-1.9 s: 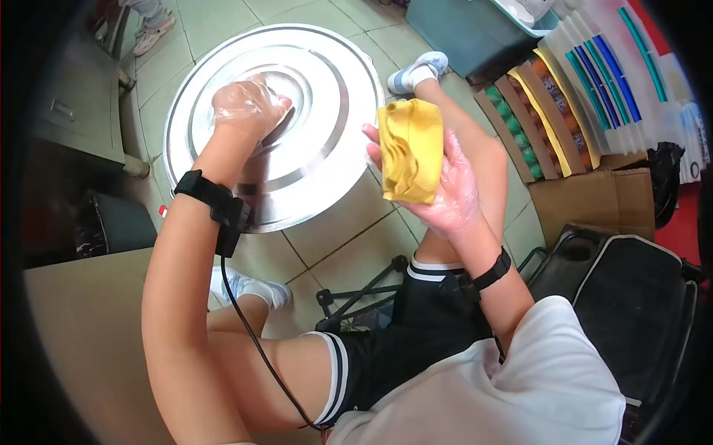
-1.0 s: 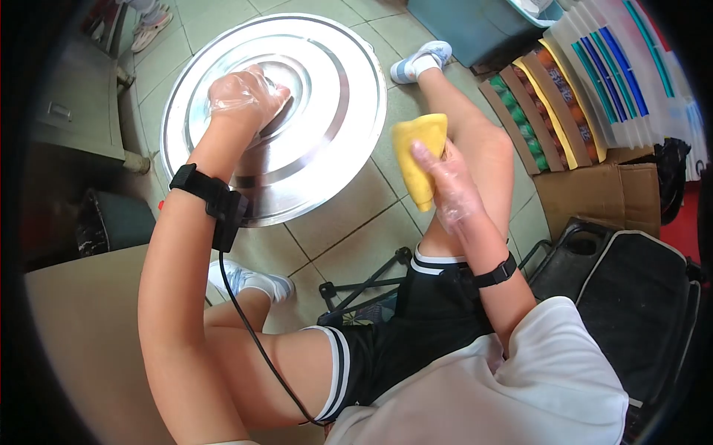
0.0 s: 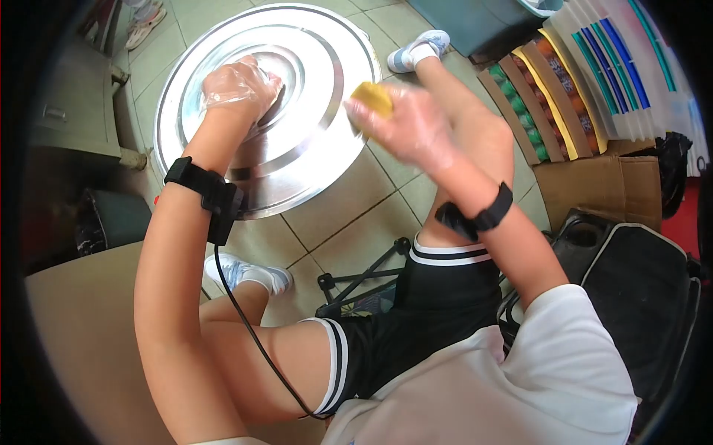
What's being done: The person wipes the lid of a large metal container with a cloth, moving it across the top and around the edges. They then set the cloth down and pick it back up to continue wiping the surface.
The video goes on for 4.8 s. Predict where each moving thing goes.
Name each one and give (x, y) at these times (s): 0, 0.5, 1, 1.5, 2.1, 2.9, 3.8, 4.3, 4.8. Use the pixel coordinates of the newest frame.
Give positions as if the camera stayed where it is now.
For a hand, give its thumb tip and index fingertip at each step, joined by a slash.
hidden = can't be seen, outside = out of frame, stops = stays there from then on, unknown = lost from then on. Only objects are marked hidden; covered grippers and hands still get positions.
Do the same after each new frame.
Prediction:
yellow cloth: (371, 102) (378, 77) (286, 192) (380, 65) (338, 145) (338, 159) (366, 100) (367, 121) (419, 147)
right hand: (352, 104)/(370, 103) (361, 79)/(380, 77) (288, 200)/(303, 184) (364, 69)/(380, 67) (327, 153)/(345, 137) (331, 162)/(340, 148) (347, 114)/(365, 104) (349, 123)/(370, 119) (406, 120)/(404, 118)

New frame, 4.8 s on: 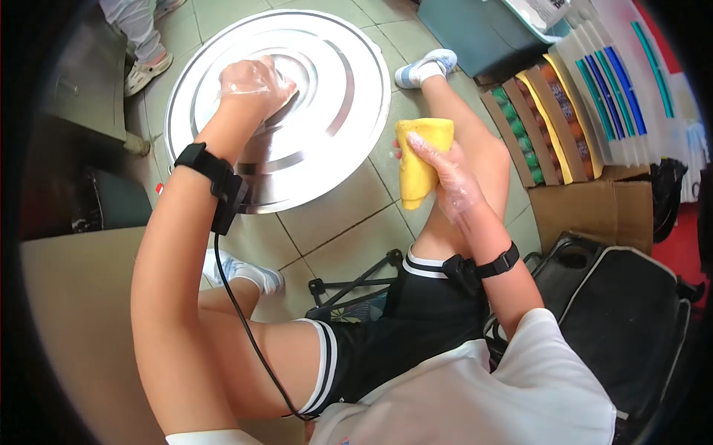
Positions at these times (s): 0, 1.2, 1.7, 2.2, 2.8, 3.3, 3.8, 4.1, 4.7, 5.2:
yellow cloth: (421, 159) (405, 143) (392, 148) (393, 129) (400, 105) (390, 136) (379, 152) (396, 112) (398, 79) (376, 155)
right hand: (412, 133)/(409, 131) (383, 118)/(386, 114) (365, 148)/(378, 144) (370, 135)/(387, 123) (381, 106)/(399, 96) (374, 139)/(385, 124) (366, 151)/(383, 133) (378, 116)/(397, 110) (380, 80)/(407, 83) (363, 153)/(383, 143)

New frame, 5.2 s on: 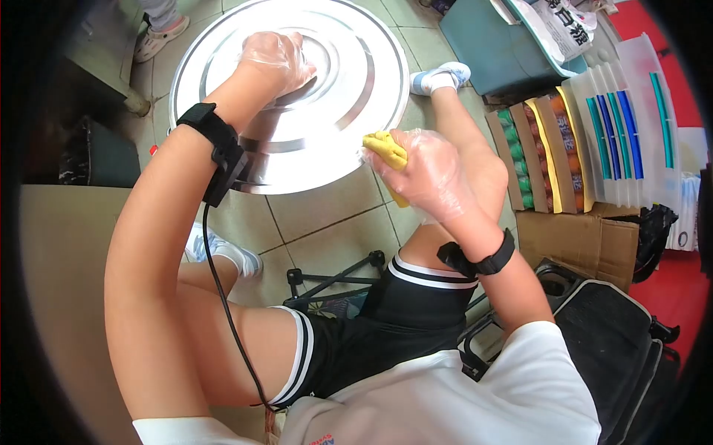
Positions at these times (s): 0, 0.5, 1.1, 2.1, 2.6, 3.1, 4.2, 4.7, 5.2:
yellow cloth: (385, 152) (389, 154) (391, 149) (388, 144) (409, 106) (414, 95) (389, 119) (381, 162) (434, 130)
right hand: (374, 149)/(394, 143) (380, 154)/(388, 138) (379, 147)/(391, 135) (374, 142)/(392, 140) (390, 105)/(410, 100) (392, 94)/(418, 98) (376, 119)/(400, 123) (356, 150)/(366, 151) (430, 124)/(429, 109)

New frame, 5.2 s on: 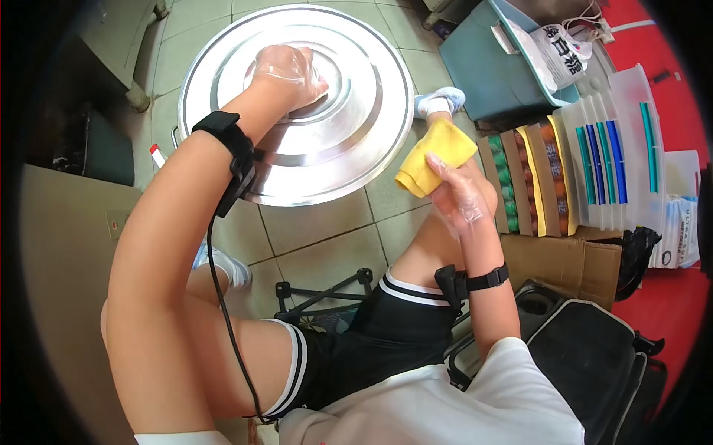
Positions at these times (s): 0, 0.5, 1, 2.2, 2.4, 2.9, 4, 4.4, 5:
yellow cloth: (435, 156) (418, 137) (418, 140) (370, 145) (406, 113) (406, 117) (372, 152) (342, 138) (352, 107)
right hand: (433, 151)/(430, 135) (400, 142)/(420, 116) (432, 129)/(456, 100) (397, 137)/(381, 121) (404, 114)/(405, 96) (394, 114)/(413, 110) (362, 154)/(381, 147) (343, 142)/(357, 131) (357, 112)/(364, 106)

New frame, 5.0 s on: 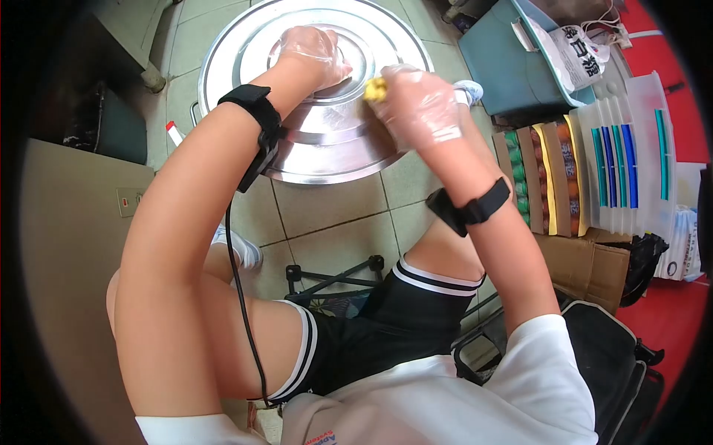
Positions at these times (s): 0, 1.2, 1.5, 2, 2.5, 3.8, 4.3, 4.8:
yellow cloth: (375, 91) (393, 134) (427, 78) (406, 108) (425, 91) (429, 87) (401, 119) (424, 65)
right hand: (381, 96)/(388, 91) (392, 134)/(404, 124) (421, 81)/(432, 77) (403, 111)/(414, 106) (418, 88)/(430, 89) (422, 86)/(434, 89) (396, 119)/(408, 114) (420, 71)/(430, 68)

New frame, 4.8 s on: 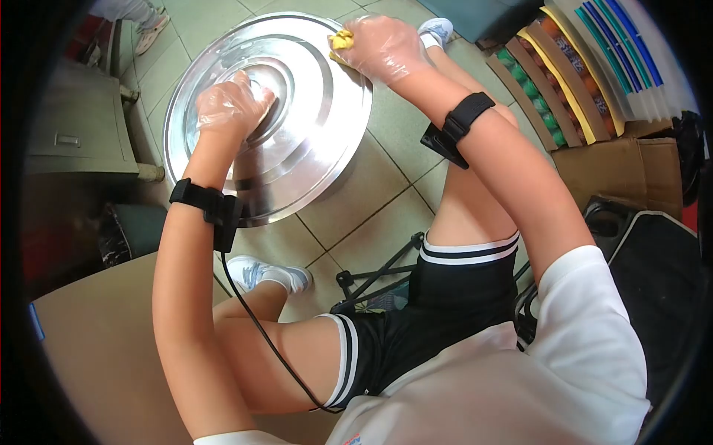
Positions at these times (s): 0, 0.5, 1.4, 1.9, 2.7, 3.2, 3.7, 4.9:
yellow cloth: (341, 42) (328, 141) (345, 48) (347, 54) (354, 59) (356, 83) (348, 49) (344, 111)
round steel lid with knob: (267, 112) (269, 113) (268, 112) (263, 111) (250, 122) (248, 122) (247, 125) hidden
left hand: (270, 89)/(239, 88) (270, 89)/(240, 88) (269, 85)/(239, 89) (270, 98)/(240, 94) (348, 149)/(318, 106) (331, 137)/(317, 94) (331, 135)/(318, 92) unknown
right hand: (338, 51)/(351, 40) (331, 138)/(343, 134) (339, 54)/(357, 49) (345, 57)/(360, 50) (339, 58)/(363, 56) (337, 80)/(366, 77) (331, 44)/(354, 39) (319, 107)/(354, 106)

